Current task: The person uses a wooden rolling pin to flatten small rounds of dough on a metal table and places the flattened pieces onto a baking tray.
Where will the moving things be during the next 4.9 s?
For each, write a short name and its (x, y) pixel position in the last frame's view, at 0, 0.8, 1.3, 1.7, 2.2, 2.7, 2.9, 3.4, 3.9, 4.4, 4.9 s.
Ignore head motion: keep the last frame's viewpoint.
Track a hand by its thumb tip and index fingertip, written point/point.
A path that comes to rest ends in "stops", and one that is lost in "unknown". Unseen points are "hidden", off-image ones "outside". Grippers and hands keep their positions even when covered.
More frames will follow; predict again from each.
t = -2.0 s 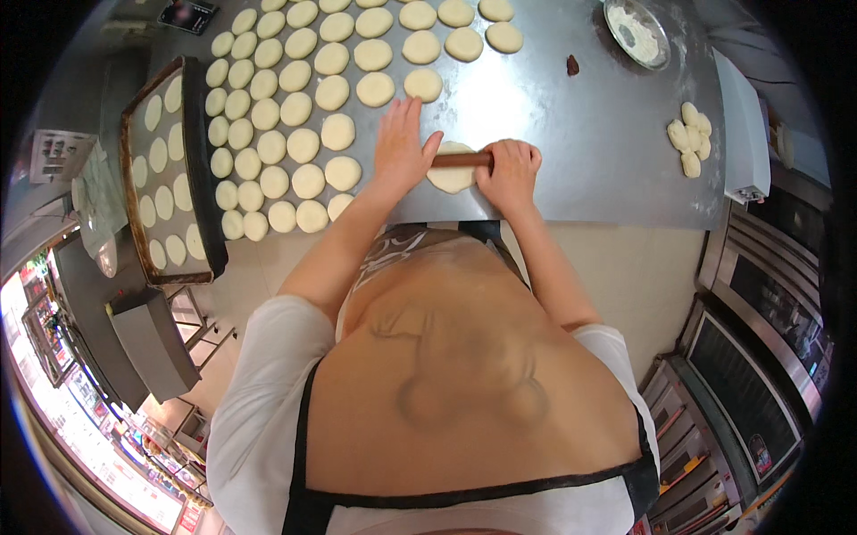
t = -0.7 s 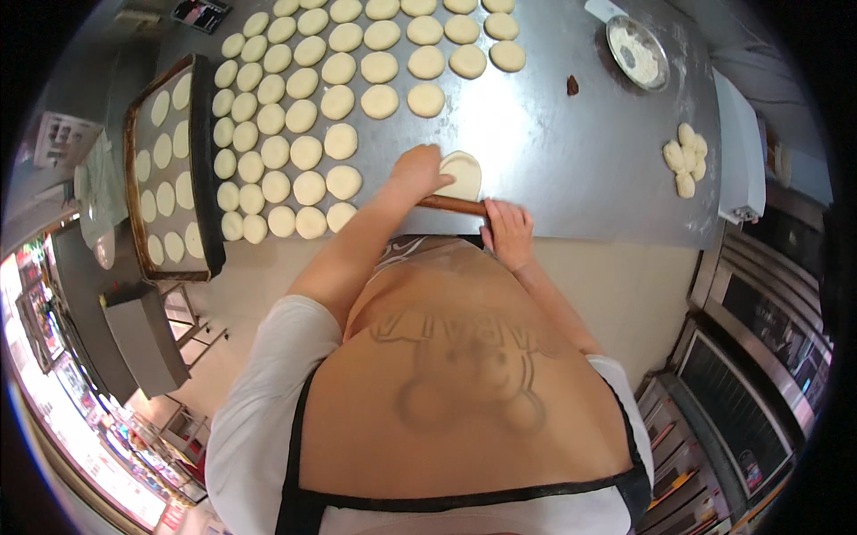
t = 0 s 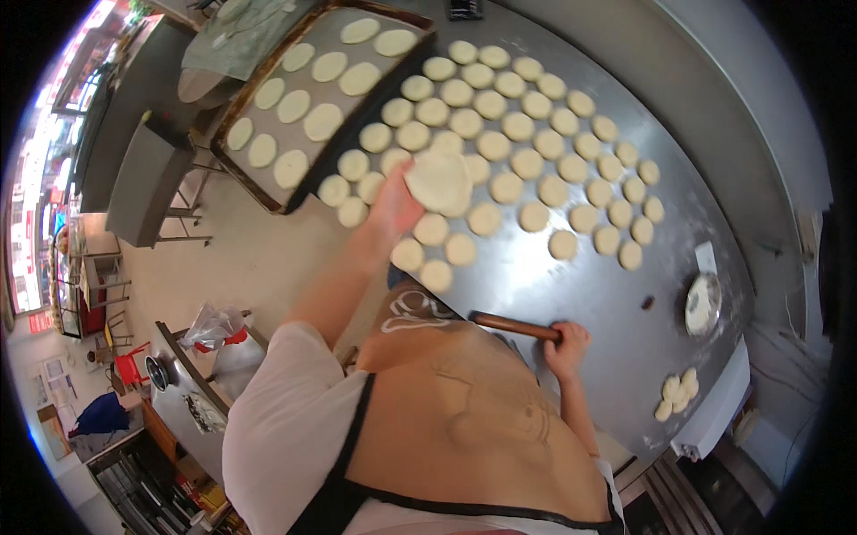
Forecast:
wooden rolling pin: (522, 328) (524, 382) (563, 359) (582, 310) stops
brown-rimmed baking tray: (311, 96) (311, 96) (311, 96) (311, 96) (329, 102) (323, 100) (323, 100) (318, 99) (318, 99) (317, 94) (343, 121)
flattened dough round: (439, 181) (339, 30) (324, 24) (324, 24) (324, 24) (323, 23) (322, 24) (318, 22) (317, 20) (318, 15) (340, 32)
left hand: (410, 160)/(432, 157) (340, 21)/(340, 21) (341, 65)/(344, 40) (265, 164)/(264, 138) (250, 117)/(243, 108) (252, 105)/(258, 106) (251, 105)/(255, 107) (245, 104)/(249, 106) (242, 104)/(244, 106) (240, 90)/(246, 93) (240, 116)/(255, 111)
right hand: (553, 341)/(556, 329) (499, 405)/(496, 406) (544, 362)/(547, 369) (553, 312)/(577, 330) (373, 223)/(398, 214) (310, 166)/(338, 164) (310, 159)/(339, 161) (303, 155)/(329, 160) (304, 154)/(328, 160) (317, 152)/(328, 158) (344, 201)/(349, 202)

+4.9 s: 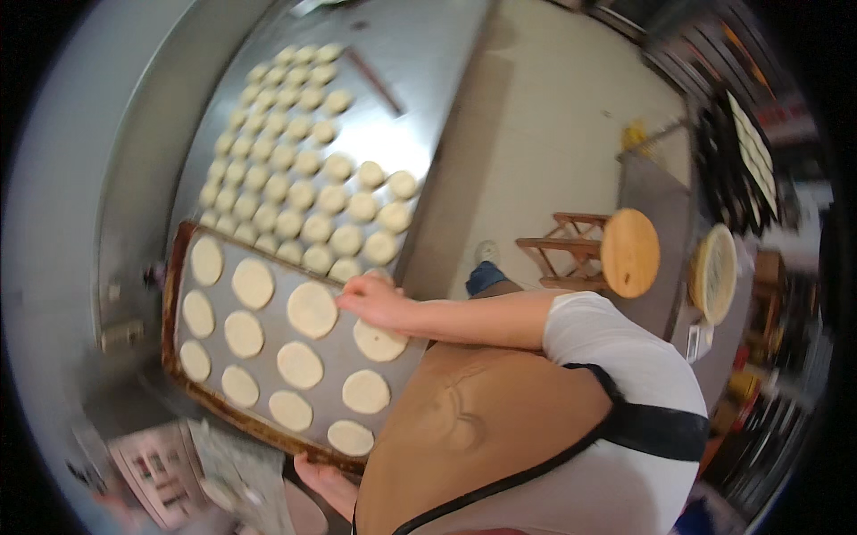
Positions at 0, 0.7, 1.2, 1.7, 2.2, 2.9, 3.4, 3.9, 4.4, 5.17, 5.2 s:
wooden rolling pin: (374, 80) (374, 80) (374, 80) (374, 80) (374, 80) (374, 80) (374, 80) (369, 107) (365, 107) (361, 127) (363, 127)
brown-rimmed baking tray: (284, 345) (444, 74) (736, 70) (786, 127) (774, 101) hidden hidden hidden hidden hidden hidden
flattened dough round: (195, 360) outside hidden hidden hidden hidden hidden hidden hidden hidden hidden
pale dough round: (328, 53) (328, 53) (328, 53) (328, 53) (328, 53) (328, 53) (328, 53) (349, 70) hidden hidden hidden
left hand: (310, 456)/(305, 442) (280, 190)/(295, 174) outside (725, 68)/(726, 72) (716, 51)/(715, 53) (493, 129)/(484, 141) (402, 87)/(384, 96) (395, 118)/(371, 107) (392, 124)/(370, 112) (395, 136)/(371, 132) (393, 136)/(370, 134)
right hand: (337, 303)/(345, 304) (601, 116)/(587, 119) (782, 212)/(773, 203) (802, 235)/(795, 241) unknown

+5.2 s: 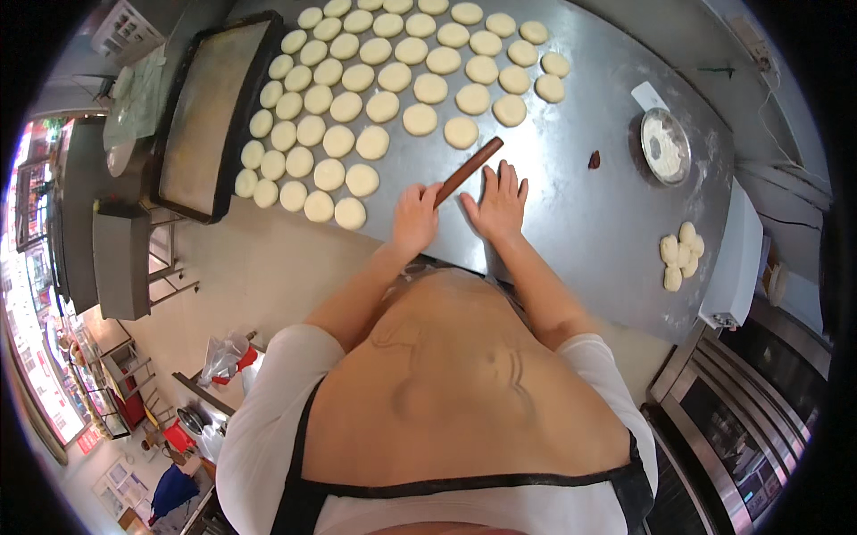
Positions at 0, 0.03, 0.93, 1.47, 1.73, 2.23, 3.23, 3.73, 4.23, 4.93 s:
wooden rolling pin: (461, 175) (461, 178) (498, 211) (493, 220) (498, 256) (475, 235) (462, 226) (467, 242) (497, 228) (470, 220)
pale dough round: hidden hidden (499, 214) (499, 215) (493, 219) (470, 222) (480, 220) (395, 206) (222, 172) (211, 185)
left hand: (438, 215)/(443, 190) (438, 212)/(442, 188) (476, 228)/(480, 187) (503, 204)/(503, 188) (495, 210)/(484, 198) (450, 245)/(446, 207) (476, 213)/(476, 194) (381, 197)/(380, 193) (207, 164)/(222, 160) (242, 165)/(227, 152)
right hand: (467, 194)/(491, 167) (467, 195)/(491, 168) (512, 229)/(531, 208) (505, 240)/(521, 215) (512, 261)/(513, 251) (495, 258)/(505, 231) (495, 243)/(505, 217) (521, 257)/(526, 242) (531, 258)/(542, 246) (511, 253)/(523, 238)

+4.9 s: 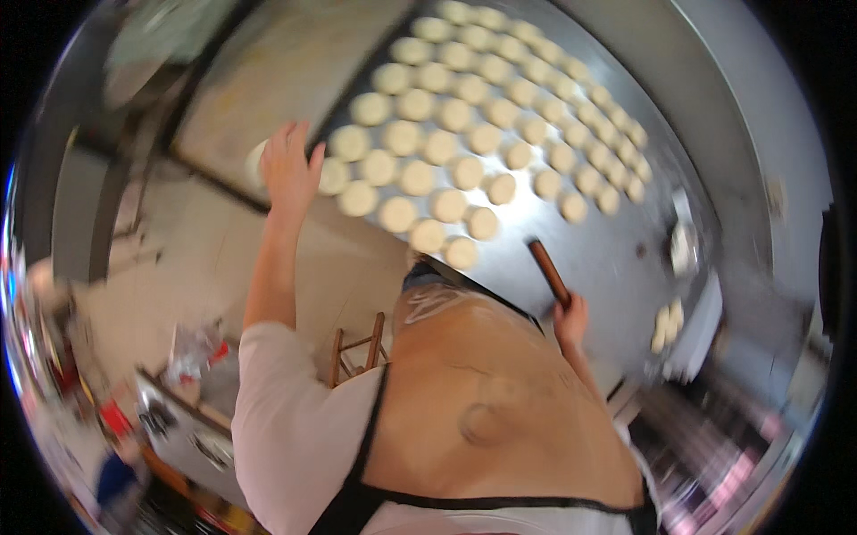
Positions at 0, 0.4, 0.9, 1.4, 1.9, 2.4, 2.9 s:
wooden rolling pin: (553, 280) (551, 282) (543, 282) (521, 298) (408, 313) (402, 291) (446, 223)
left hand: (324, 151)/(310, 127) (522, 293)/(540, 275) (528, 289)/(540, 275) (505, 313)/(506, 297) (399, 337)/(396, 320) (385, 316)/(384, 300) (426, 253)/(421, 232)
right hand: (557, 304)/(569, 293) (618, 264)/(619, 266) (623, 250)/(624, 248) (619, 233)/(619, 232) (286, 167)/(289, 160) (467, 198)/(471, 189) (440, 255)/(453, 244)

